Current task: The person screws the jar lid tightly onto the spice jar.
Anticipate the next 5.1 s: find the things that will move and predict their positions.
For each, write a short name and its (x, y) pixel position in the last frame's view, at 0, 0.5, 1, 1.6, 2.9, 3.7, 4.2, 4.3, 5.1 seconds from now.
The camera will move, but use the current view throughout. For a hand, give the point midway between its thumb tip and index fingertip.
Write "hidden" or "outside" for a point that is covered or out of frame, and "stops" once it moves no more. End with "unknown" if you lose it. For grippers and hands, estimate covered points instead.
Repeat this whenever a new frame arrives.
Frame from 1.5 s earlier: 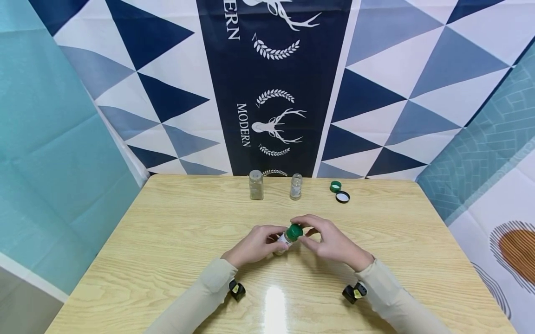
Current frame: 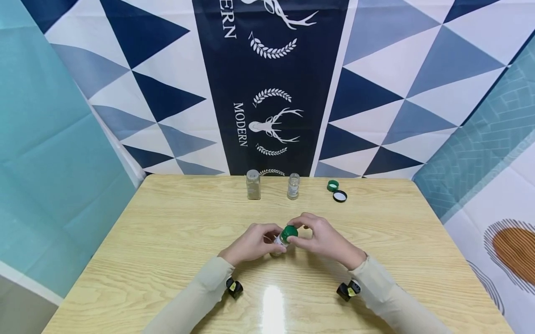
small spice jar with green lid: (285, 238) (283, 237) (280, 240) (279, 241) (263, 231) (251, 223) (243, 214) (241, 213) (232, 203)
left hand: (295, 243) (294, 243) (292, 245) (285, 243) (274, 232) (262, 224) (254, 215) (252, 214) (244, 207)
right hand: (296, 233) (292, 232) (291, 234) (293, 244) (273, 240) (262, 232) (255, 222) (253, 221) (245, 213)

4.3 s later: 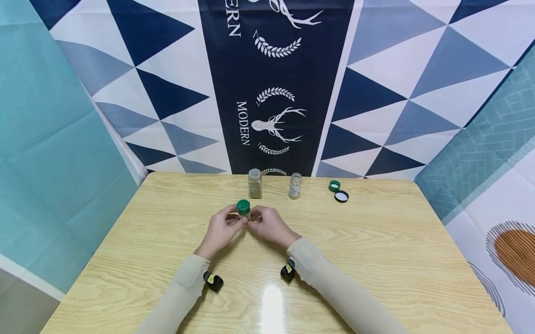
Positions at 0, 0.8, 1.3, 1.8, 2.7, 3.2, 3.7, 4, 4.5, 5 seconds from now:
small spice jar with green lid: (243, 212) (234, 201) (232, 194) (227, 188) (220, 182) stops
left hand: (254, 213) (246, 206) (242, 198) (238, 192) (230, 184) (226, 181) (219, 195) (226, 203) (244, 196) (250, 178)
right hand: (255, 220) (247, 212) (243, 204) (239, 196) (236, 191) (235, 192) (248, 203) (258, 212) (273, 215) (273, 196)

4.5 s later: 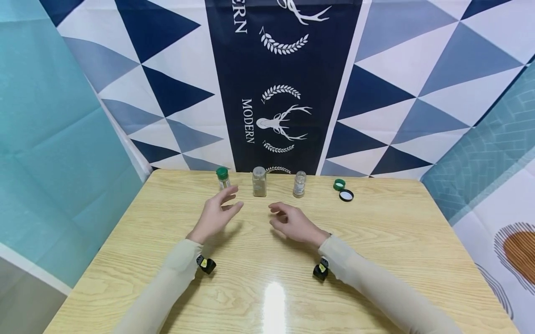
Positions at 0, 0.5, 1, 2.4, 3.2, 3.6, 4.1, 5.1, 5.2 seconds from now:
square glass spice jar: (259, 182) (259, 182) (259, 182) (260, 188) (262, 203) (266, 210) (272, 217) (276, 226) (277, 227)
left hand: (249, 194) (254, 176) (259, 174) (263, 183) (267, 198) (270, 204) (275, 211) (279, 221) (279, 222)
right hand: (278, 213) (278, 194) (274, 188) (273, 194) (276, 208) (280, 215) (285, 223) (290, 233) (290, 234)

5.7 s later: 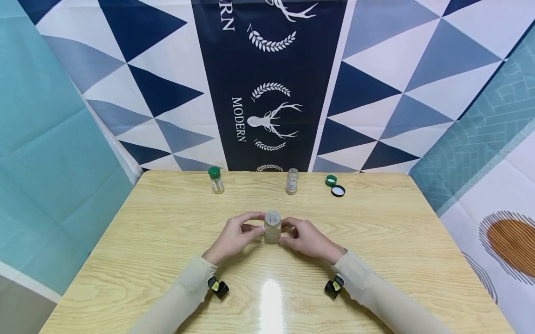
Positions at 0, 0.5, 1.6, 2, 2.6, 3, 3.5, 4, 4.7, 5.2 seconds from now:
left hand: (275, 222) (277, 226) (281, 230) (284, 234) (285, 237) stops
right hand: (286, 234) (288, 237) (291, 241) (291, 241) (297, 236) (319, 207) (346, 179) (349, 180) (345, 188) (346, 191)

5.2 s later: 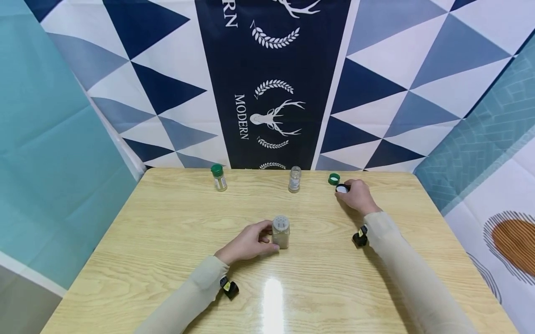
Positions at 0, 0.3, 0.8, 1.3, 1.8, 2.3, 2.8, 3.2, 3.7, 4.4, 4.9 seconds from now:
black jar lid with white liner: (342, 189) (344, 191) (346, 195) (343, 197) (342, 199) (338, 202) (332, 203) (327, 206) (319, 210) (313, 216) (309, 219)
right hand: (349, 190) (350, 190) (351, 194) (348, 197) (349, 198) (344, 201) (338, 202) (334, 206) (326, 211) (318, 216) (313, 219)

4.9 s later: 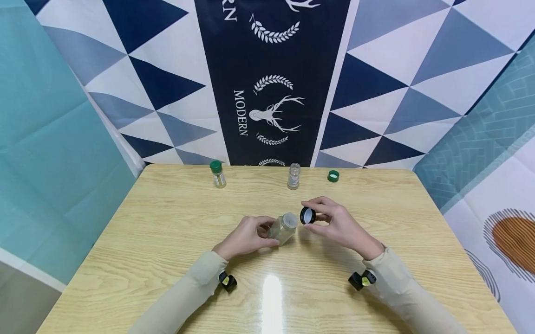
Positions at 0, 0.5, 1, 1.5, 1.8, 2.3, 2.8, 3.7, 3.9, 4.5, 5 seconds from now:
black jar lid with white liner: (308, 216) (303, 218) (296, 219) (294, 220) stops
right hand: (312, 216) (307, 219) (304, 222) (302, 225) (302, 226) (300, 223) stops

